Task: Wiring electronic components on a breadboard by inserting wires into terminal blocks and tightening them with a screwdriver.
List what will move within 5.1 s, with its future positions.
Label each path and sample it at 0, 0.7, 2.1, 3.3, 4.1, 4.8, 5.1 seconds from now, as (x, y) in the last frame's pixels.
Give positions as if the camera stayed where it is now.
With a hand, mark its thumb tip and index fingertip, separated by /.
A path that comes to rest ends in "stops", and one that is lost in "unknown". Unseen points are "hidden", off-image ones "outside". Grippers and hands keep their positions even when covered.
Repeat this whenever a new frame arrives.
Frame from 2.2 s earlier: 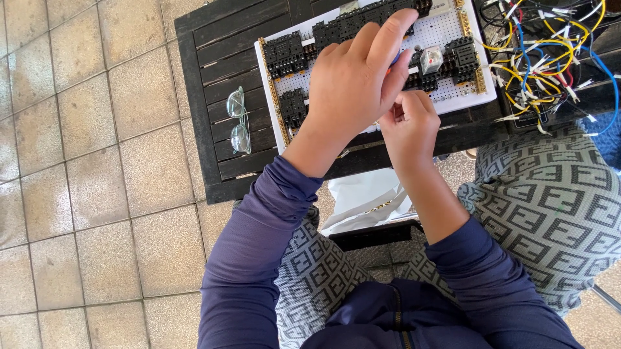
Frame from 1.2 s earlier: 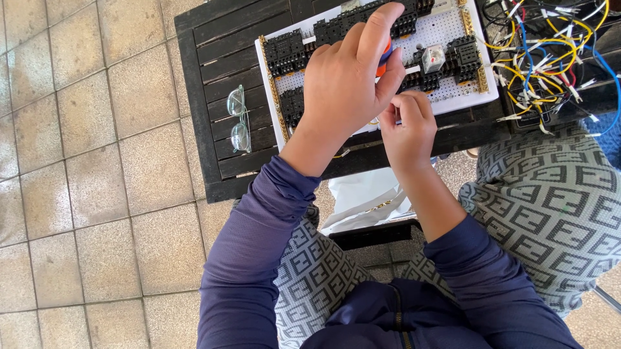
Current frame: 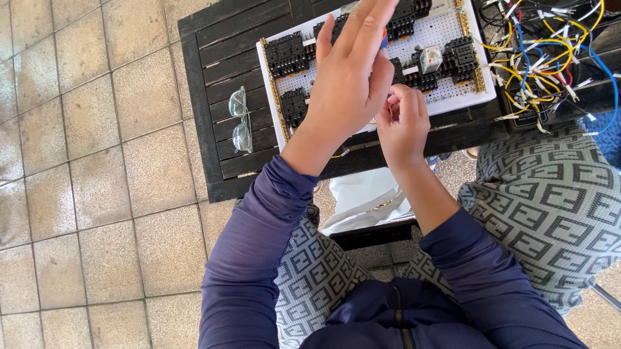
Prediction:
blue and orange screwdriver: (383, 41) (400, 37) (392, 58) (399, 50) (387, 53) (388, 49) (333, 70)
left hand: (380, 55)/(394, 1) (387, 46)/(408, 8) (399, 44)/(415, 14) (387, 54)/(416, 8) (391, 54)/(407, 11) (380, 49)/(411, 25) (328, 75)/(333, 38)

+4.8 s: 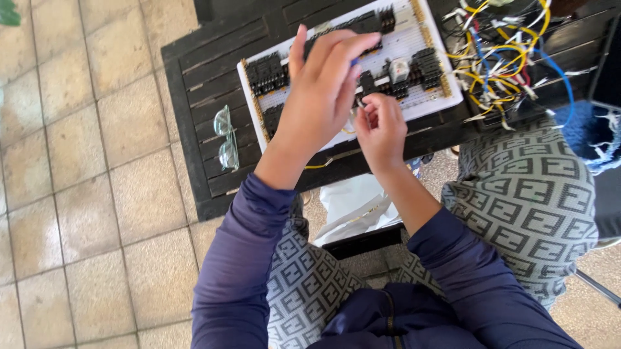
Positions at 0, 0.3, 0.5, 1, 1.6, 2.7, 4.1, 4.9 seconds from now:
blue and orange screwdriver: (354, 64) (303, 84) (258, 105) (261, 125) (259, 126) (344, 157) (329, 195) (317, 133)
short yellow wire with white ferrules: hidden hidden hidden hidden (460, 63) (381, 148) (378, 151) (392, 149)
short white wire: (360, 105) (366, 111) (450, 101) (469, 115) hidden hidden hidden hidden
left hand: (348, 64)/(371, 41) (300, 89)/(301, 57) (244, 109)/(228, 79) (246, 130)/(222, 101) (247, 129)/(225, 98) (367, 158)/(364, 134) (361, 166)/(361, 179) (323, 114)/(330, 96)
right hand: (363, 107)/(365, 101) (367, 121)/(370, 103) (431, 114)/(429, 94) (467, 120)/(466, 116) (460, 69)/(454, 57) (382, 112)/(391, 112) (405, 124)/(400, 128) (376, 126)/(378, 121)

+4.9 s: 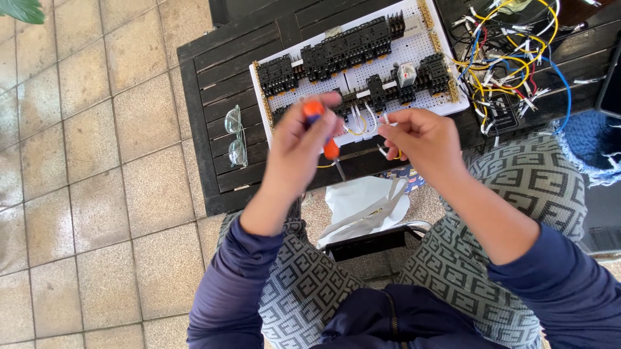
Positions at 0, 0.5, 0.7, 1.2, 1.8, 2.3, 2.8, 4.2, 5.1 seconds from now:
blue and orange screwdriver: (324, 136) (349, 80) (347, 72) (352, 74) (355, 79) (356, 79) (370, 71) (369, 81) (370, 82)
short yellow wire with white ferrules: (398, 153) (388, 150) (390, 149) (386, 144) (377, 141) (375, 136) (374, 138) stops
left hand: (331, 117)/(337, 100) (362, 81)/(358, 52) (358, 74)/(355, 44) (363, 77)/(364, 44) (366, 84)/(370, 53) (369, 83)/(371, 51) (383, 69)/(386, 32) (377, 77)/(381, 39) (383, 77)/(378, 45)
right hand: (382, 131)/(384, 125) (378, 118)/(375, 126) (377, 117)/(374, 124) (376, 111)/(374, 117) (372, 108)/(374, 118) (373, 107)/(374, 118) (374, 108)/(375, 120) (376, 118)/(374, 120) (374, 119)/(376, 123)

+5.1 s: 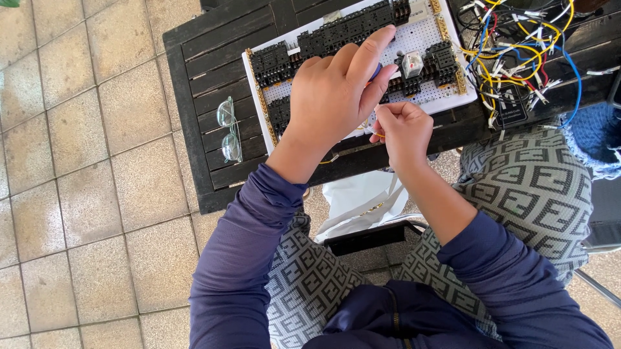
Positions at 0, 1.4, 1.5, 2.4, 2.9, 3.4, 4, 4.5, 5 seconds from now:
blue and orange screwdriver: (376, 72) (377, 76) (376, 76) (375, 75) (378, 68) (382, 59) (383, 68) (380, 66) (375, 71)
left hand: (390, 67)/(386, 31) (399, 71)/(383, 40) (398, 71)/(384, 39) (396, 67)/(394, 28) (384, 64)/(395, 39) (377, 57)/(389, 31) (373, 56)/(400, 33) (371, 59)/(393, 26) (388, 61)/(398, 42)
right hand: (377, 111)/(379, 115) (378, 109)/(379, 115) (377, 109)/(379, 116) (377, 106)/(386, 104) (375, 100)/(386, 103) stops

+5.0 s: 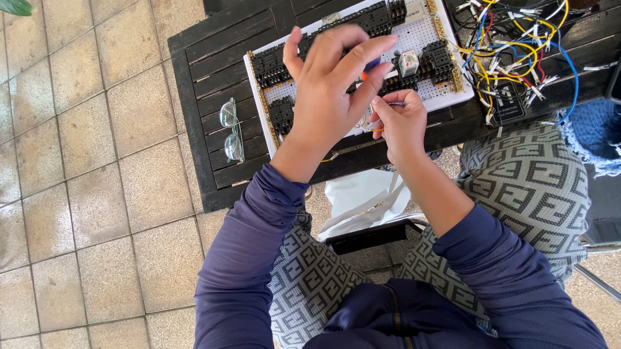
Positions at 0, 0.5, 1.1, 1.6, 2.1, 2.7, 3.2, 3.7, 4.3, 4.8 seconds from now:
blue and orange screwdriver: (370, 68) (371, 63) (372, 57) (368, 64) (361, 70) (366, 90) (364, 83) (369, 83) hidden hidden
short yellow wire with white ferrules: (377, 128) (377, 129) (370, 125) (375, 117) (388, 109) (391, 111) (383, 115) (375, 117) hidden hidden
left hand: (382, 58)/(391, 39) (378, 55)/(395, 36) (368, 53)/(385, 26) (358, 60)/(382, 30) (370, 74)/(361, 38) (369, 91)/(373, 55) (368, 86)/(371, 53) (374, 84)/(384, 52) (394, 73)/(397, 41) (400, 69)/(391, 39)
right hand: (375, 99)/(384, 102) (375, 101)/(385, 105) (375, 131)/(369, 128) (376, 144)/(371, 134) (394, 118)/(394, 107) (397, 94)/(411, 89) (388, 107)/(388, 107) (383, 118)/(381, 120) stops

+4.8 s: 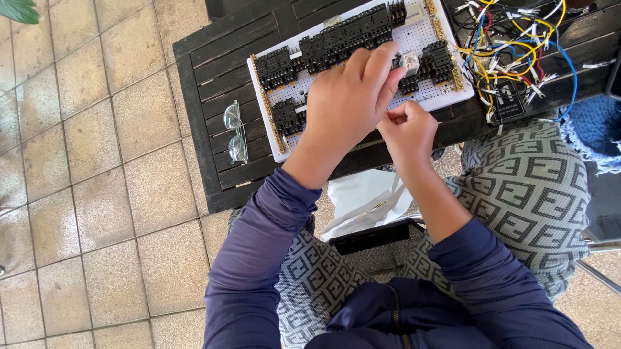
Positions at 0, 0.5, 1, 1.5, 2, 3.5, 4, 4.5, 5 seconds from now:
left hand: (399, 69)/(390, 41) (395, 81)/(403, 29) (403, 85)/(408, 48) (410, 74)/(391, 40) (396, 79)/(405, 32) (387, 74)/(396, 28) (398, 73)/(401, 37) (395, 79)/(401, 43) (404, 72)/(392, 38)
right hand: (379, 117)/(384, 122) (386, 117)/(405, 128) (389, 113)/(403, 126) (385, 114)/(397, 126) (386, 108)/(400, 125) (386, 118)/(396, 123) (387, 110)/(403, 124) (388, 116)/(401, 124) (384, 115)/(393, 122)

